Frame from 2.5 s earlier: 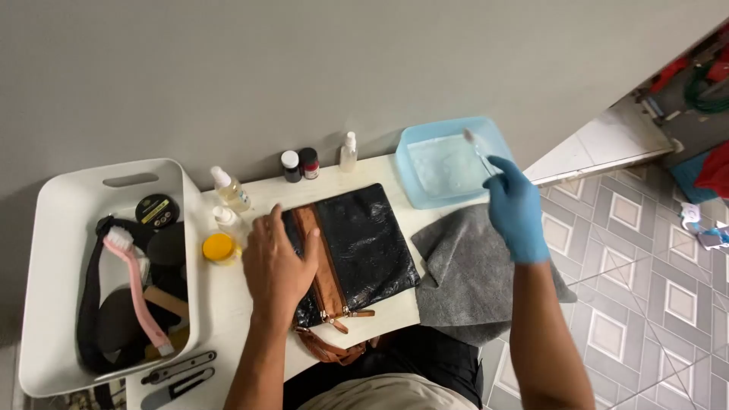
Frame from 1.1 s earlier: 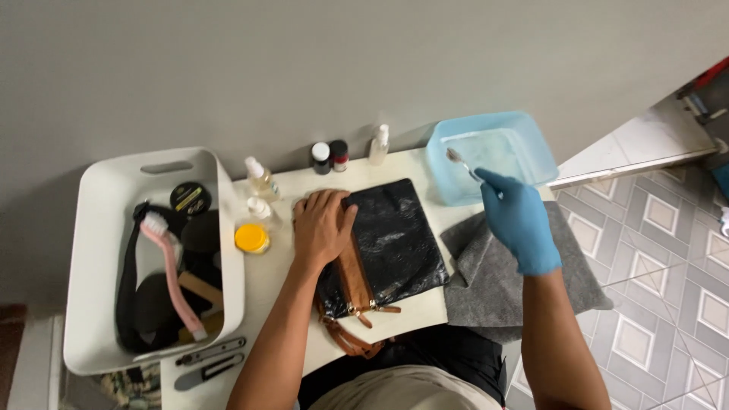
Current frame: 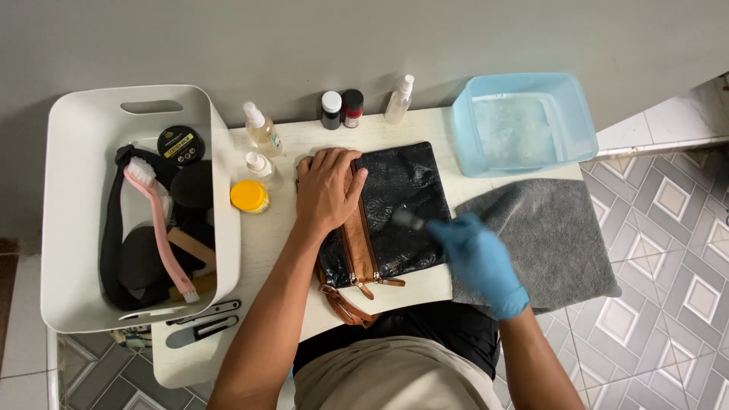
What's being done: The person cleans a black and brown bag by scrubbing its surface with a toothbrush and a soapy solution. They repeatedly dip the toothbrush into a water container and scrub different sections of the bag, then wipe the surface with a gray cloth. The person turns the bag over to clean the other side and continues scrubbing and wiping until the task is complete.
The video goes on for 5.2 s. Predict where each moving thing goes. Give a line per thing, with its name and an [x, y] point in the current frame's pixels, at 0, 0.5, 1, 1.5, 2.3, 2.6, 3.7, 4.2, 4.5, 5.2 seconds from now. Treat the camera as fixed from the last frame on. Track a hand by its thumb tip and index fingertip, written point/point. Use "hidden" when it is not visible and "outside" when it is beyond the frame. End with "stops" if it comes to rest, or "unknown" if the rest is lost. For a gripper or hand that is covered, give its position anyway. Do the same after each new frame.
small clear toothbrush: [423, 225] [447, 202] [420, 235] [427, 219] [434, 211] [491, 166] [492, 179] [446, 226] [424, 244] [410, 283]
left hand: [365, 170]/[357, 154] [365, 168]/[358, 154] [365, 168]/[358, 154] [366, 169]/[358, 154] [355, 162]/[349, 142] [356, 160]/[351, 145] [355, 160]/[347, 153] [357, 164]/[351, 155] stops
right hand: [444, 238]/[427, 224] [458, 221]/[447, 207] [438, 247]/[422, 234] [440, 233]/[430, 224] [448, 231]/[437, 214] [502, 188]/[489, 171] [500, 197]/[502, 182] [462, 247]/[453, 231] [436, 270]/[429, 257] [424, 309]/[411, 293]

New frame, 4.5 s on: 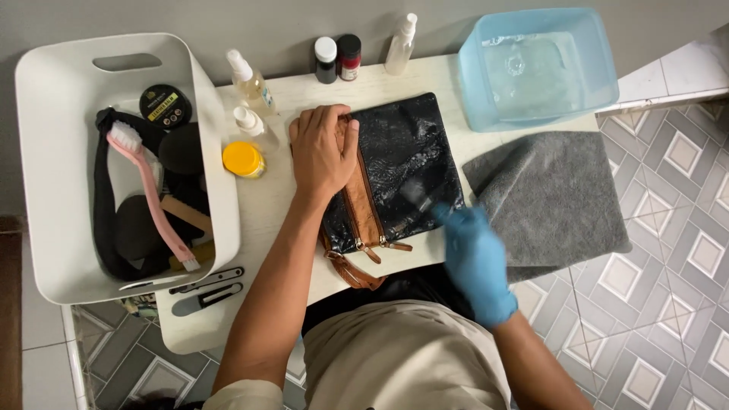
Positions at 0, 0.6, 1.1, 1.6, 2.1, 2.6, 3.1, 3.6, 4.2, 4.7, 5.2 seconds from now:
small clear toothbrush: [428, 205] [414, 246] [439, 229] [450, 219] [443, 239] [436, 240] [450, 230] [440, 223] [463, 227] [463, 246] [378, 262]
gray cloth: [547, 200] [547, 200] [547, 200] [547, 200] [547, 200] [547, 200] [547, 200] [547, 200] [547, 200] [547, 200] [490, 228]
right hand: [441, 231]/[433, 218] [429, 270]/[416, 255] [454, 255]/[445, 239] [465, 243]/[456, 224] [451, 259]/[447, 244] [449, 268]/[443, 246] [460, 258]/[453, 240] [457, 247]/[447, 233] [454, 249]/[480, 243] [465, 261]/[471, 264] [382, 269]/[375, 260]

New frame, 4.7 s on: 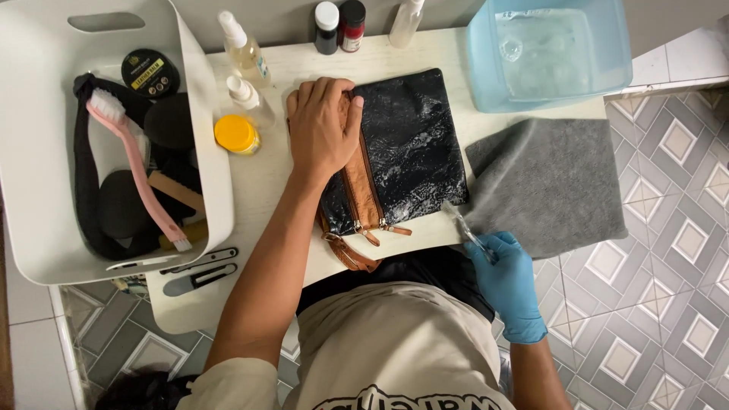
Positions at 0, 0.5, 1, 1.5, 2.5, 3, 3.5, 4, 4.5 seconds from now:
small clear toothbrush: [465, 229] [379, 244] [622, 204] [706, 141] [497, 134] [508, 133] [451, 132] [421, 130] [443, 126]
gray cloth: [544, 186] [498, 212] [493, 213] [564, 189] [557, 187] stops
left hand: [358, 98]/[350, 89] [357, 98]/[352, 92] [358, 99]/[353, 91] [359, 99]/[354, 90] [362, 98]/[355, 88] [361, 98]/[352, 88] [364, 95]/[367, 92] [411, 131]/[413, 126] [403, 122]/[406, 125]
right hand: [467, 244]/[472, 248] [384, 251]/[377, 242] [586, 213]/[605, 204] [692, 139]/[685, 159] [506, 154]/[507, 140] [500, 144]/[498, 143] [462, 165]/[450, 149] [430, 163]/[418, 143] [447, 159]/[436, 139]

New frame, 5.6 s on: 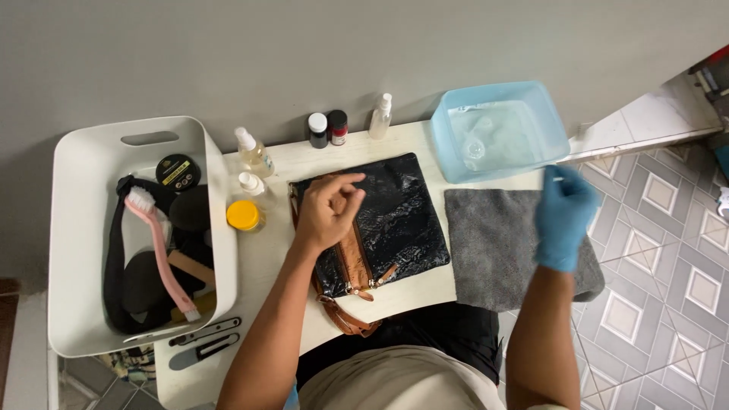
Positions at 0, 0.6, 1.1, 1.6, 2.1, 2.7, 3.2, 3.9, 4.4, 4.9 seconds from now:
small clear toothbrush: [568, 155] [646, 155] [424, 239] [415, 272] [427, 260] [451, 267] [434, 283] [425, 265] [426, 259] [399, 274]
left hand: [362, 193]/[365, 179] [352, 185]/[355, 177] [348, 184]/[354, 178] [349, 186]/[355, 177] [349, 185]/[355, 176] [352, 187]/[357, 178] stops
right hand: [546, 169]/[543, 166] [618, 191]/[658, 167] [443, 261]/[430, 244] [439, 306]/[423, 273] [443, 286]/[434, 263] [461, 293]/[457, 273] [440, 305]/[435, 291] [438, 290]/[433, 296] [438, 280]/[449, 296] [421, 297]/[403, 271]

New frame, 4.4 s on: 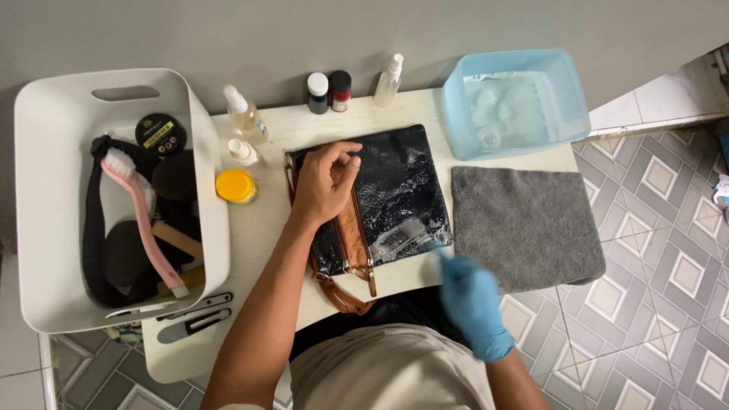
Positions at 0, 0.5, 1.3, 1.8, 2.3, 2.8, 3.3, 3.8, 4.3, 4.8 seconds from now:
small clear toothbrush: [428, 239] [400, 254] [436, 230] [440, 228] [391, 255] [436, 215] [408, 236] [416, 236] [443, 207] [390, 240]
right hand: [440, 261]/[449, 278] [421, 278]/[404, 251] [450, 256]/[444, 241] [459, 260]/[452, 251] [414, 280]/[397, 264] [448, 246]/[438, 230] [424, 262]/[424, 265] [431, 264]/[423, 255] [457, 233]/[447, 212] [408, 265]/[400, 253]

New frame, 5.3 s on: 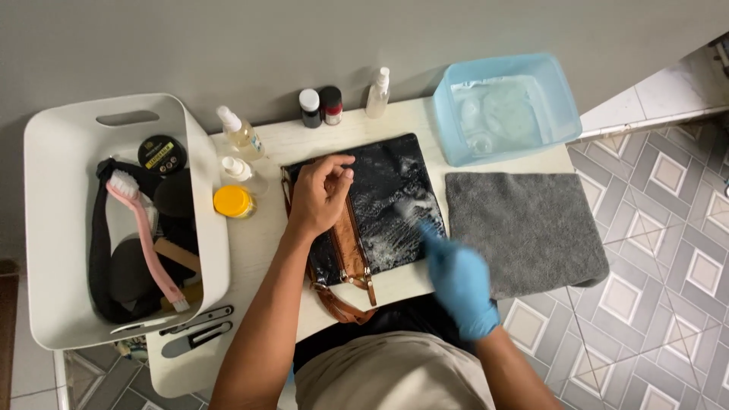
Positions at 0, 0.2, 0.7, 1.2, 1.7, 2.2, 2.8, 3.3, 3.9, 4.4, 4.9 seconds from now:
small clear toothbrush: [418, 220] [419, 220] [386, 239] [433, 203] [380, 239] [422, 194] [424, 184] [480, 121] [430, 155] [421, 171] [371, 197]
left hand: [347, 169]/[354, 163] [347, 168]/[353, 161] [347, 168]/[353, 162] [347, 166]/[353, 159] [345, 167]/[353, 161] [345, 169]/[351, 161] [344, 166]/[352, 159] [344, 165]/[353, 157] [321, 154]/[333, 145] [327, 155]/[337, 147] [329, 159]/[338, 150]
right hand: [430, 253]/[419, 231] [436, 250]/[430, 241] [401, 265]/[391, 249] [450, 227]/[440, 208] [400, 261]/[384, 244] [435, 222]/[429, 210] [432, 209]/[428, 197] [499, 143]/[491, 130] [440, 166]/[444, 166] [432, 198]/[428, 191] [395, 217]/[383, 206]

